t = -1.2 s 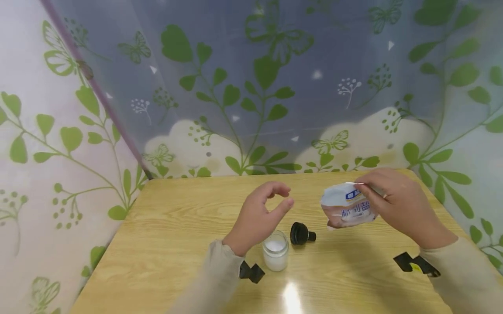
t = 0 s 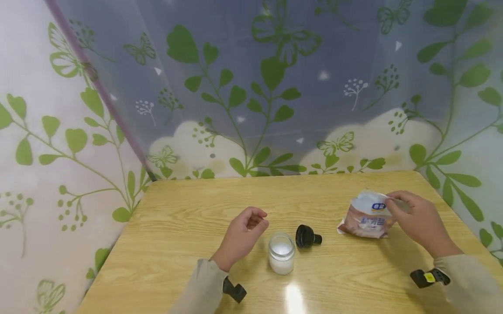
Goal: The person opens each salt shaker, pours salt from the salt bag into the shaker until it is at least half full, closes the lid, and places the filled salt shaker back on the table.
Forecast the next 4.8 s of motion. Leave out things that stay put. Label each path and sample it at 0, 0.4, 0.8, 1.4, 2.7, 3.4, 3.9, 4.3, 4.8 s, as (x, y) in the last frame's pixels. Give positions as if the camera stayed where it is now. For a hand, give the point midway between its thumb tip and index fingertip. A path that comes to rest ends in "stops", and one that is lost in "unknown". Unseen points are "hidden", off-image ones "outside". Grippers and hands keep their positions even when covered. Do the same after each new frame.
left hand: (267, 216) (269, 216) (269, 216) (270, 219) (273, 222) (280, 237) (283, 243) stops
right hand: (378, 197) (381, 197) (380, 193) (381, 209) (379, 214) (359, 211) (308, 229) (300, 224) (302, 227)

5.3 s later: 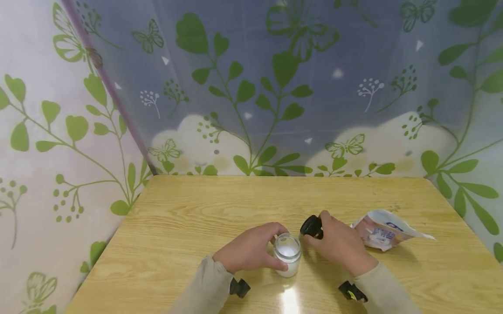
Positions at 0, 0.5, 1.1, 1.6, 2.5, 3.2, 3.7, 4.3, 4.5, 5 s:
black salt shaker lid: (312, 228) (307, 222) (303, 226) (299, 236) (288, 243) stops
right hand: (310, 222) (299, 217) (296, 224) (294, 233) (283, 234) (279, 238) (282, 234) (282, 235) (281, 235) (286, 243)

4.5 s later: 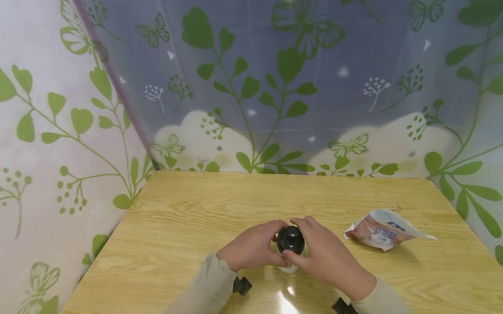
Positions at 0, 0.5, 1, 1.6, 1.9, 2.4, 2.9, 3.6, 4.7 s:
right hand: (283, 232) (288, 240) (298, 249) (287, 233) (286, 234) (287, 233) (287, 230) stops

